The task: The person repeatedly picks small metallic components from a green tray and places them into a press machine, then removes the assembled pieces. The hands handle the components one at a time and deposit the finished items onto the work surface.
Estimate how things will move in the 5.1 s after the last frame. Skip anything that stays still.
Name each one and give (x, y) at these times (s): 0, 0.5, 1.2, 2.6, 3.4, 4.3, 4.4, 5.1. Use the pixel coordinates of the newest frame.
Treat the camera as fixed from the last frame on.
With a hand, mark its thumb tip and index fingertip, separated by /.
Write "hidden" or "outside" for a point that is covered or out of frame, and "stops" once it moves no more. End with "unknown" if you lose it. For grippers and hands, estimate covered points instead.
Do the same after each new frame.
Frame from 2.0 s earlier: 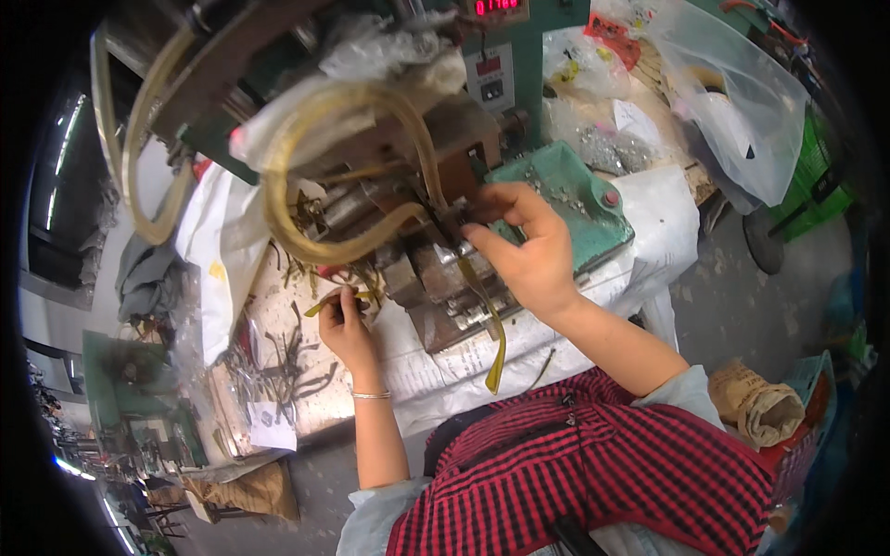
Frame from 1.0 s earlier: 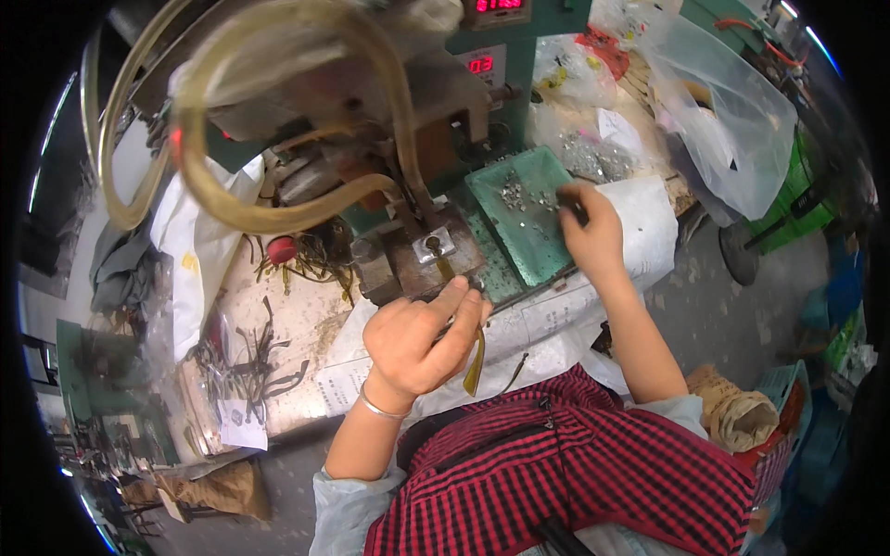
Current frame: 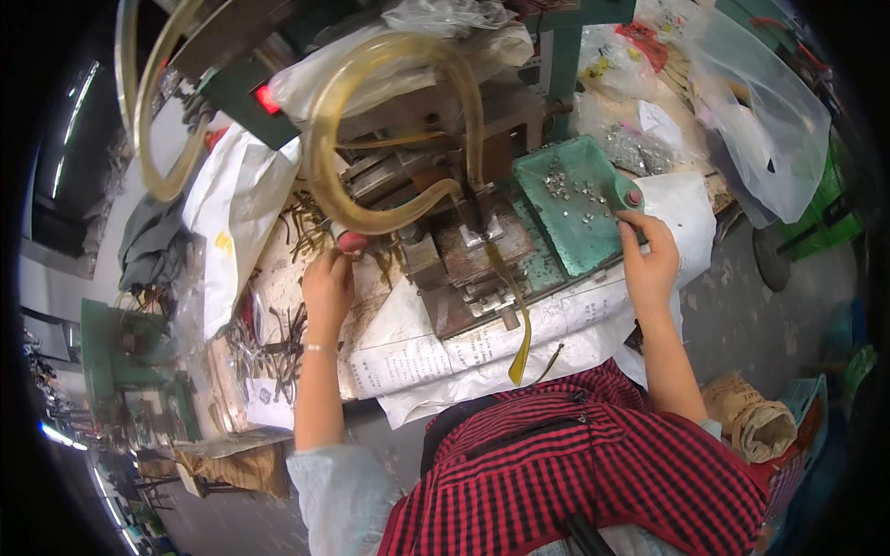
olive green strap: hidden (339, 267) (525, 317) (541, 305) hidden hidden hidden hidden
olive green strap: hidden hidden hidden hidden (501, 327) (527, 308) stops
left hand: (345, 269)/(346, 261) (351, 261)/(354, 261) (510, 292)/(515, 289) (377, 243)/(374, 237) (508, 320)/(500, 311) (386, 309)/(383, 312) (356, 275)/(353, 272) (334, 255)/(340, 245)
right hand: (620, 226)/(620, 216) (496, 216)/(501, 192) (565, 185)/(569, 138) (604, 224)/(602, 212) (515, 257)/(510, 179) (600, 222)/(605, 219) (597, 214)/(599, 209) (534, 216)/(530, 201)

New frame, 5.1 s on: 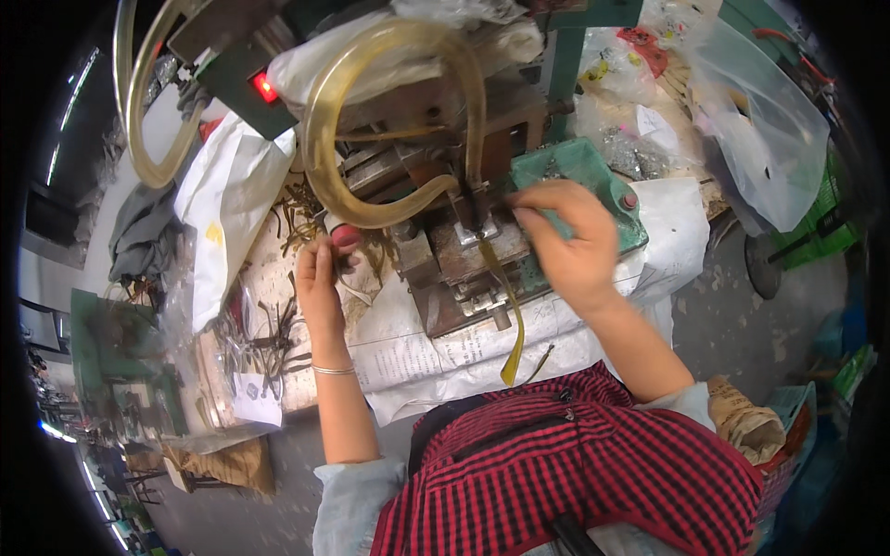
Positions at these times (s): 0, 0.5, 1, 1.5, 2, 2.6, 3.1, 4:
olive green strap: hidden hidden hidden hidden (335, 246) (314, 275) (511, 320) (524, 299)
left hand: (326, 249)/(331, 239) (365, 282)/(347, 274) (513, 276)/(510, 276) (393, 302)/(385, 289) (340, 263)/(330, 273) (344, 261)/(343, 266) (506, 285)/(510, 286) (301, 238)/(295, 239)
right hand: (529, 215)/(525, 200) (479, 241)/(497, 171) (591, 201)/(595, 177) (583, 217)/(585, 210) (613, 231)/(612, 222) (493, 217)/(509, 170) (553, 205)/(560, 146) (592, 213)/(586, 203)

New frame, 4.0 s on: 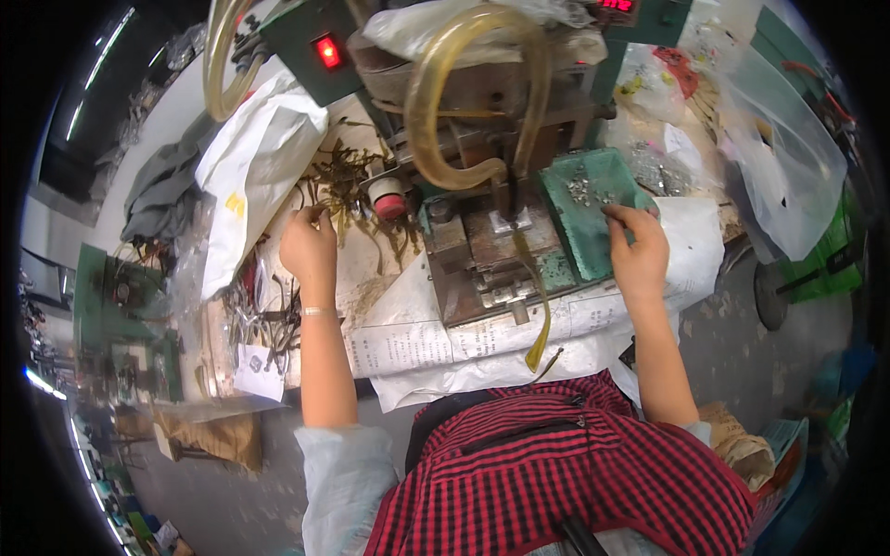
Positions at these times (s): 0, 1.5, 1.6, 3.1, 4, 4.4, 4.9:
olive green strap: hidden hidden hidden (346, 243) (541, 315) (368, 189) (544, 308)
left hand: (327, 215)/(320, 216) (534, 280)/(540, 277) (537, 277)/(541, 275) (353, 246)/(349, 241) (538, 292)/(532, 289) (350, 200)/(342, 202) (545, 279)/(533, 282)
right hand: (616, 222)/(611, 212) (589, 216)/(581, 197) (595, 224)/(587, 205) (616, 255)/(615, 245) (544, 241)/(543, 173) (533, 244)/(500, 216) (631, 210)/(630, 197)

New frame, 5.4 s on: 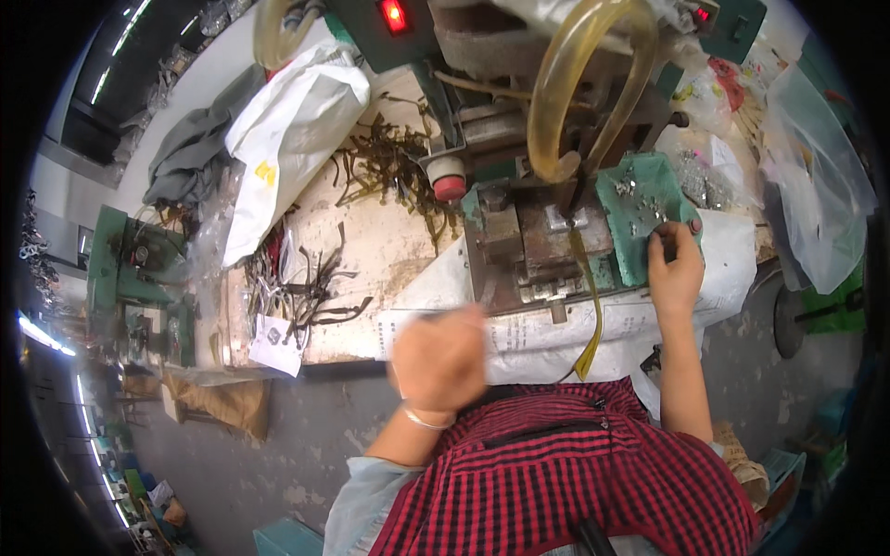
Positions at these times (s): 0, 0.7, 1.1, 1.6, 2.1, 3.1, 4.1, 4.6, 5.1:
olive green strap: hidden (368, 237) (367, 227) (565, 321) (573, 312) (581, 308) hidden hidden hidden
olive green strap: hidden hidden hidden hidden hidden (381, 224) (587, 311) (586, 304) (586, 304)
left hand: (479, 315)/(482, 312) (359, 205)/(356, 197) (389, 219)/(408, 227) (576, 287)/(582, 283) (576, 282)/(585, 276) (376, 192)/(379, 181) (585, 269)/(594, 273) (554, 315)/(565, 303) (424, 221)/(410, 221)
right hand: (654, 239)/(656, 233) (675, 257)/(678, 247) (576, 206)/(593, 175) (588, 234)/(604, 164) (634, 237)/(640, 229) (646, 244)/(644, 228) (674, 194)/(689, 163) (637, 229)/(644, 223) (634, 220)/(639, 215)

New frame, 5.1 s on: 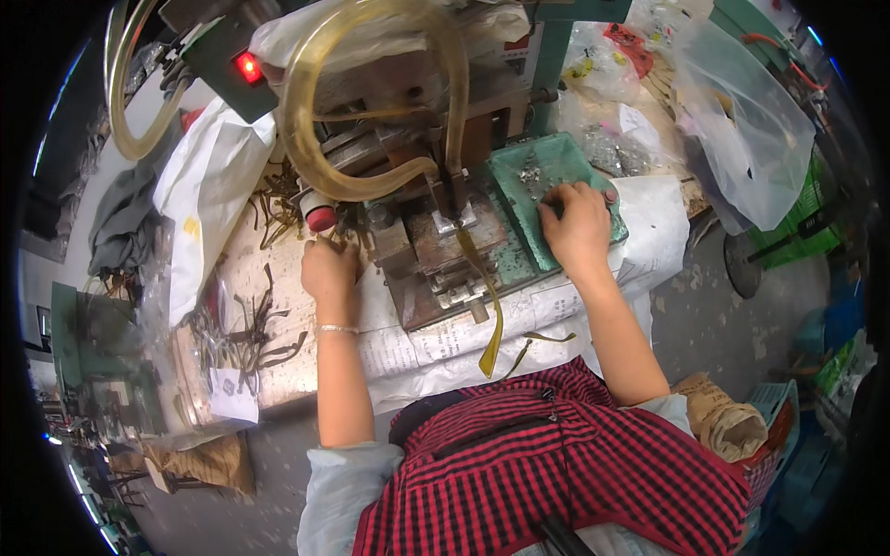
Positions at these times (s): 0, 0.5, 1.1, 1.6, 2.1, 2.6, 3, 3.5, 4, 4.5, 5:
olive green strap: hidden (282, 248) (239, 246) (496, 307) (492, 301) (492, 301) (492, 301) hidden hidden hidden hidden
left hand: (346, 248)/(333, 249) (281, 249)/(288, 241) (298, 218)/(279, 216) (487, 266)/(490, 266) (490, 301)/(486, 286) (340, 202)/(342, 183) (337, 240)/(337, 221) (287, 240)/(290, 226) (267, 189)/(259, 196) (323, 123)/(321, 115) (356, 109)/(360, 101)
right hand: (548, 207)/(554, 201) (585, 197)/(577, 189) (457, 227)/(483, 155) (580, 197)/(574, 178) (561, 230)/(565, 225) (559, 210)/(556, 203) (532, 217)/(527, 205) (467, 210)/(485, 163) (576, 216)/(577, 197) (587, 225)/(598, 201) (594, 234)/(608, 214)

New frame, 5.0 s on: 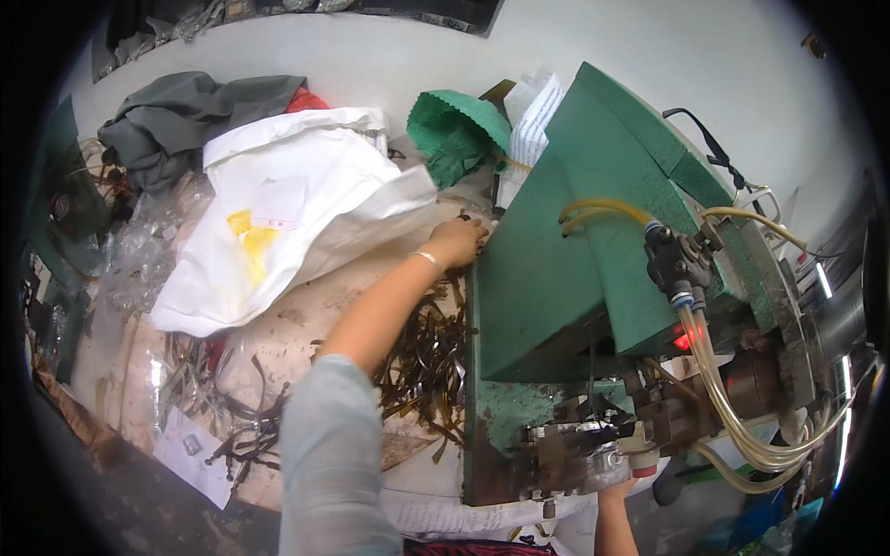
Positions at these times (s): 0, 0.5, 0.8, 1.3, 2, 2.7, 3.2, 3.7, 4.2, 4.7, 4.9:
olive green strap: hidden hidden hidden hidden (599, 554) (617, 517) (622, 515) (622, 515) (622, 515) hidden hidden
olive green strap: hidden hidden hidden hidden hidden hidden hidden hidden (441, 447) (593, 527) (596, 518)
bunch of olive green straps: (428, 350) (416, 355) (420, 374) (450, 397) (548, 460) stops
left hand: (474, 247)/(477, 238) (415, 284)/(424, 279) (431, 316)/(437, 310) (414, 424)/(426, 419) (596, 509)/(597, 523) (599, 469)/(614, 494) (480, 503)/(477, 499) (380, 391)/(375, 385) (458, 444)/(460, 428) (595, 504)/(615, 501) (596, 497)/(615, 499)
right hand: (606, 452)/(620, 439) (612, 456)/(626, 443) (613, 443)/(620, 433) (613, 439)/(612, 432) (600, 435)/(599, 423) (617, 447)/(620, 440) (619, 443)/(621, 437) (637, 467)/(639, 458) (607, 441)/(630, 413) (617, 476)/(637, 419) (642, 420)/(651, 404)

